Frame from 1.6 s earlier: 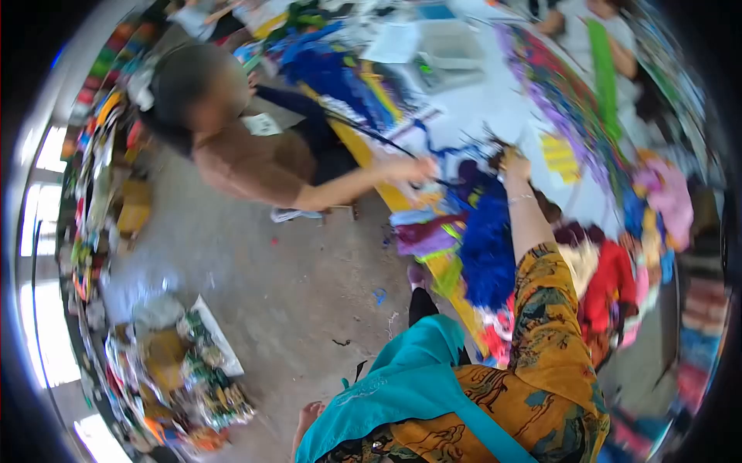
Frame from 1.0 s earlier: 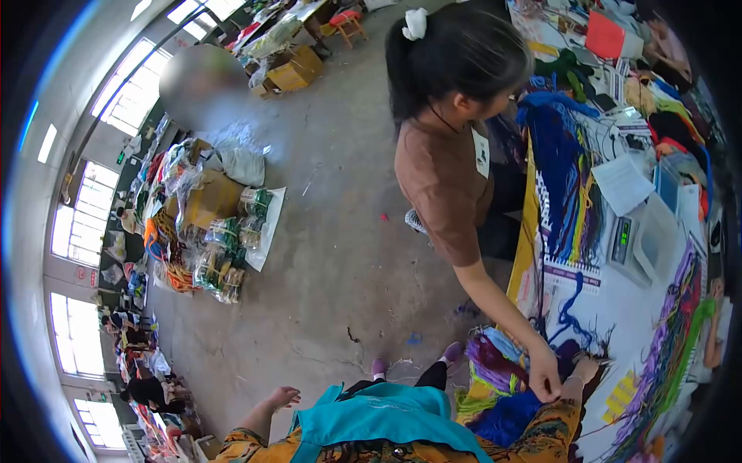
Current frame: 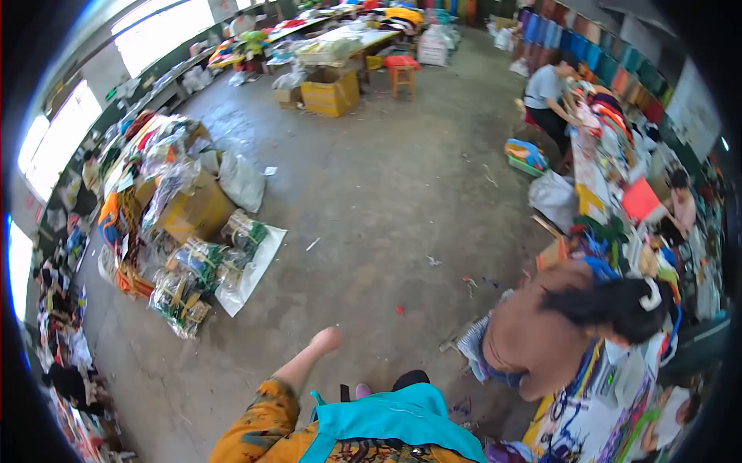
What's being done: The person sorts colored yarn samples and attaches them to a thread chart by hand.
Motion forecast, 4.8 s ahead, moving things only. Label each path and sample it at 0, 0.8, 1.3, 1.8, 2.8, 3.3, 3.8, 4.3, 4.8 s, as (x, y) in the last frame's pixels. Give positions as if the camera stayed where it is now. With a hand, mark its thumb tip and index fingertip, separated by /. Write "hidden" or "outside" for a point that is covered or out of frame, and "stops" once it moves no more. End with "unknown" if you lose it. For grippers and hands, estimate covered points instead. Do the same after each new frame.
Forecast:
left hand: (336, 342)/(335, 341) (231, 301)/(232, 304) (343, 90)/(344, 92) (279, 148)/(280, 151) (250, 106)/(249, 108) (231, 97)/(230, 100) (215, 95)/(215, 97) (196, 103)/(197, 104) (183, 89)/(184, 90)
right hand: (554, 415)/(552, 416) (416, 202)/(416, 204) (402, 158)/(402, 160) (378, 89)/(378, 91) (302, 74)/(304, 76) (271, 77)/(272, 78) (246, 71)/(246, 72) (221, 75)/(222, 76) (216, 79)/(217, 79)

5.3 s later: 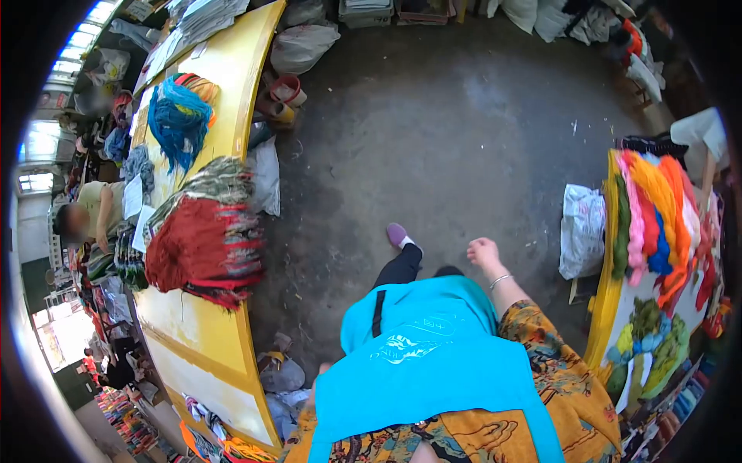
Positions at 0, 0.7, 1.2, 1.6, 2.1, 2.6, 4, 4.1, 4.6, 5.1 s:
white woven sack of yarn: (304, 46) (304, 46) (304, 46) (304, 45) (312, 24) (324, 39) (322, 228) (314, 242) (308, 302) (325, 310)
left hand: (336, 364)/(338, 370) (330, 73)/(333, 77) (315, 42)/(312, 42) (298, 46)/(298, 45) (304, 25)/(305, 24) (312, 49)/(312, 49) (320, 271)/(322, 271) (311, 289)/(313, 288) (315, 359)/(312, 364) (488, 343)/(490, 342)
right hand: (471, 242)/(469, 243) (412, 88)/(412, 95) (369, 61)/(369, 64) (370, 53)/(370, 53) (381, 50)/(382, 53) (351, 24)/(351, 24) (309, 213)/(316, 207) (296, 237)/(303, 229) (279, 284)/(283, 280) (294, 317)/(293, 315)

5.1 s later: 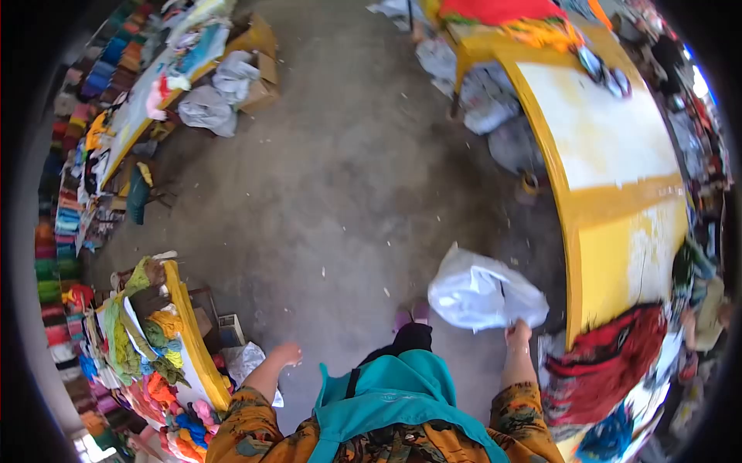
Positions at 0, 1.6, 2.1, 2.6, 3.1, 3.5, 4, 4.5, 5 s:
wooden stool with red cushion: hidden hidden (190, 44) (190, 44) (190, 44) (190, 44) (187, 46) (191, 43) (205, 2)
left hand: (297, 359)/(295, 358) (281, 30)/(279, 36) (268, 23)/(269, 25) outside outside outside outside outside outside
right hand: (519, 316)/(520, 319) outside outside outside outside (192, 16)/(193, 18) (186, 39)/(182, 43) (188, 38)/(191, 39) outside/(196, 1)

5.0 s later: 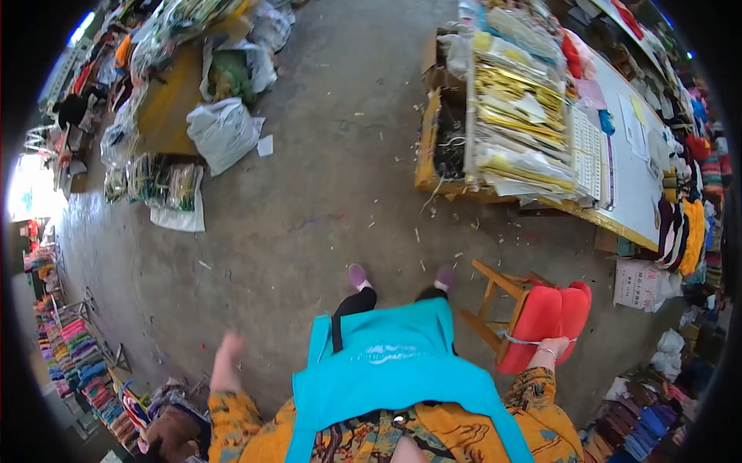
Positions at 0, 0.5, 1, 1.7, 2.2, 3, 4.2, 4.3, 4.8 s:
wooden stool with red cushion: (536, 322) (454, 281) (381, 156) (367, 1) outside outside outside stops
left hand: (242, 338)/(245, 341) (210, 104)/(216, 89) (183, 119)/(183, 120) outside outside outside outside outside outside
right hand: (569, 338)/(559, 341) (459, 309)/(462, 312) (400, 123)/(397, 127) outside outside outside outside outside outside

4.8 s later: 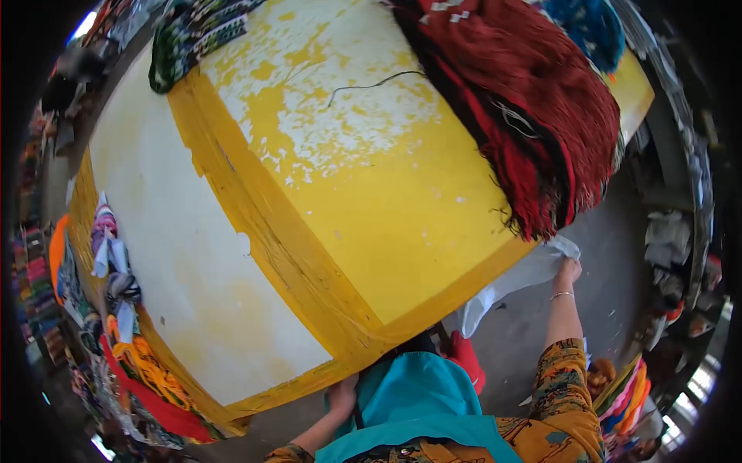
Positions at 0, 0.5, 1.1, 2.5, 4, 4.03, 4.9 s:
white woven sack of yarn: (516, 278) (535, 359) (525, 265) (517, 314) (527, 302) stops
left hand: (354, 381)/(353, 371) (361, 383)/(358, 383) (342, 353)/(337, 352) (492, 355)/(495, 351) (488, 300)/(497, 292) stops
right hand: (565, 253)/(563, 251) (545, 254)/(546, 257) (547, 248)/(548, 246) (541, 343)/(539, 342) (448, 251)/(452, 245) (446, 249)/(452, 243) (529, 312)/(528, 304)

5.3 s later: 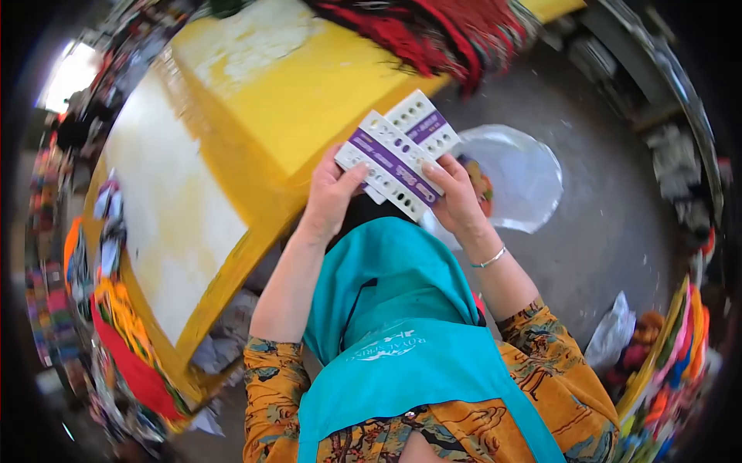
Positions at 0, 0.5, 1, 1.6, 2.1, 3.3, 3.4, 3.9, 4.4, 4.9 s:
white and purple thread chart cards: (397, 154) (235, 180) (242, 180) stops
green yarn skein: hidden hidden hidden hidden hidden hidden hidden (439, 167) (444, 177) (450, 189)
left hand: (366, 164)/(364, 146) (197, 206)/(199, 198) (214, 196)/(197, 185) (380, 132)/(376, 104) (394, 135)/(399, 97) (392, 133)/(401, 97) stops
right hand: (427, 164)/(418, 148) (259, 162)/(258, 158) (256, 170)/(254, 166) (490, 154)/(486, 156) (468, 202)/(475, 199) (483, 200)/(481, 199) (484, 197)/(484, 199) (432, 185)/(449, 164) (451, 172)/(454, 164) (465, 191)/(465, 180)

